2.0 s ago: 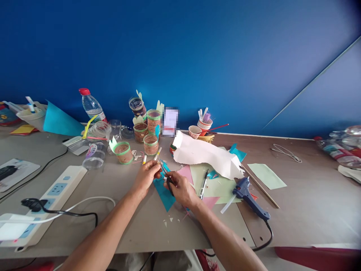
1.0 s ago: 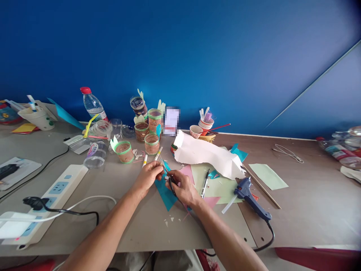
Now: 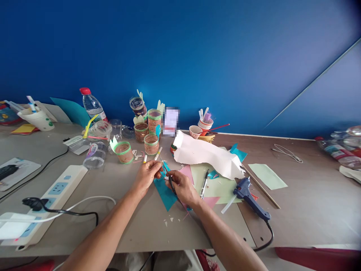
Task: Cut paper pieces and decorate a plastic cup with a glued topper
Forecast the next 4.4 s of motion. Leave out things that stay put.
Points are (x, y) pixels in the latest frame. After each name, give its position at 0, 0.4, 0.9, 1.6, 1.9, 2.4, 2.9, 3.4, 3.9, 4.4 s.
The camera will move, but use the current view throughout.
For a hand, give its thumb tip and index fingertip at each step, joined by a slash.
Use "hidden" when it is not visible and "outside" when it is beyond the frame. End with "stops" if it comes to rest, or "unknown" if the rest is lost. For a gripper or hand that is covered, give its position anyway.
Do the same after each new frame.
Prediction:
black-handled scissors: (168, 174) (168, 174) (168, 175) (174, 174) (173, 170) (168, 173) (167, 173) (167, 173) (179, 168) (181, 168)
tiny paper piece: (162, 163) (163, 163) (162, 164) (161, 163) (160, 163) (161, 163) (161, 165) (162, 167) (163, 164) (164, 171)
left hand: (164, 163)/(162, 167) (165, 163)/(162, 167) (164, 163)/(162, 168) (163, 163)/(160, 168) (163, 163)/(160, 166) (162, 166)/(161, 166) (163, 167)/(161, 167) (164, 167)/(162, 168) (164, 168)/(163, 166) (162, 173)/(167, 173)
right hand: (167, 181)/(165, 177) (167, 182)/(164, 178) (167, 182)/(165, 178) (171, 176)/(169, 173) (171, 177)/(169, 172) (169, 182)/(166, 174) (169, 183)/(166, 175) (168, 182)/(165, 175) (176, 172)/(175, 168) (176, 171)/(176, 167)

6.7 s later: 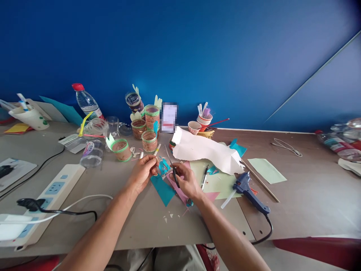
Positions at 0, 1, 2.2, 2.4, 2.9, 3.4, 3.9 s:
black-handled scissors: (172, 166) (165, 169) (167, 169) (166, 169) (167, 170) (168, 173) (165, 171)
right hand: (171, 174)/(169, 168) (167, 180)/(164, 172) (169, 179)/(164, 172) (168, 179)/(164, 172) (166, 179)/(164, 173) (167, 178)/(165, 174) (165, 181)/(164, 175)

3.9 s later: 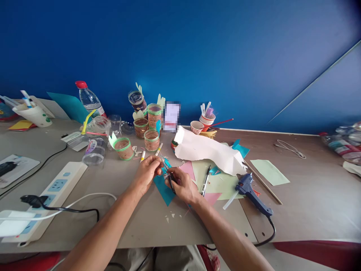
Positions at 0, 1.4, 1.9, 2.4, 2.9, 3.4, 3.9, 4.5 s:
black-handled scissors: (168, 171) (172, 172) (168, 170) (169, 171) (168, 171) (170, 171) (177, 165) (171, 166)
right hand: (168, 181)/(166, 174) (169, 176)/(168, 170) (168, 180)/(166, 173) (168, 178)/(166, 171) (167, 179)/(165, 173) (168, 178)/(167, 172) (174, 171)/(174, 166) (171, 176)/(168, 169)

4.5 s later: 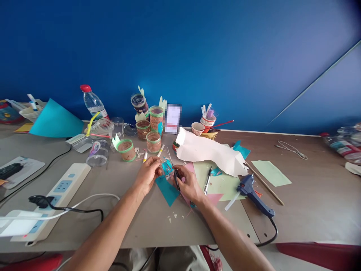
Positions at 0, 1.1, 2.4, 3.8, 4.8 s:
black-handled scissors: (173, 167) (170, 169) (173, 167) (182, 164) (184, 164)
left hand: (164, 160)/(160, 161) (166, 163)/(163, 165) (167, 163)/(164, 164) (157, 163)/(158, 163) (161, 169)/(167, 169)
right hand: (173, 176)/(171, 170) (172, 181)/(168, 172) (174, 177)/(170, 170) (186, 172)/(183, 162) (187, 170)/(184, 161)

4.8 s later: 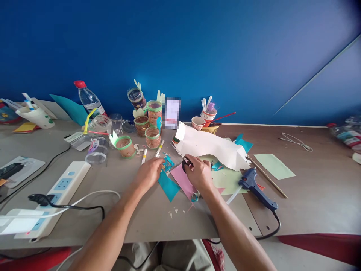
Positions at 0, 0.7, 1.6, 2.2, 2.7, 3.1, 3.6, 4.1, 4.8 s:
black-handled scissors: (184, 160) (183, 159) (178, 161) (172, 163) (170, 165) stops
tiny paper piece: hidden (160, 165) (157, 153) (158, 157) (160, 160) stops
left hand: (161, 165)/(167, 164) (158, 171)/(160, 173) (159, 154)/(157, 151) (160, 157)/(156, 155) (164, 160)/(160, 156) stops
right hand: (187, 165)/(184, 157) (187, 165)/(183, 157) (179, 168)/(174, 158) (177, 174)/(171, 161) (174, 178)/(169, 162) (172, 178)/(169, 165) (172, 178)/(168, 168) stops

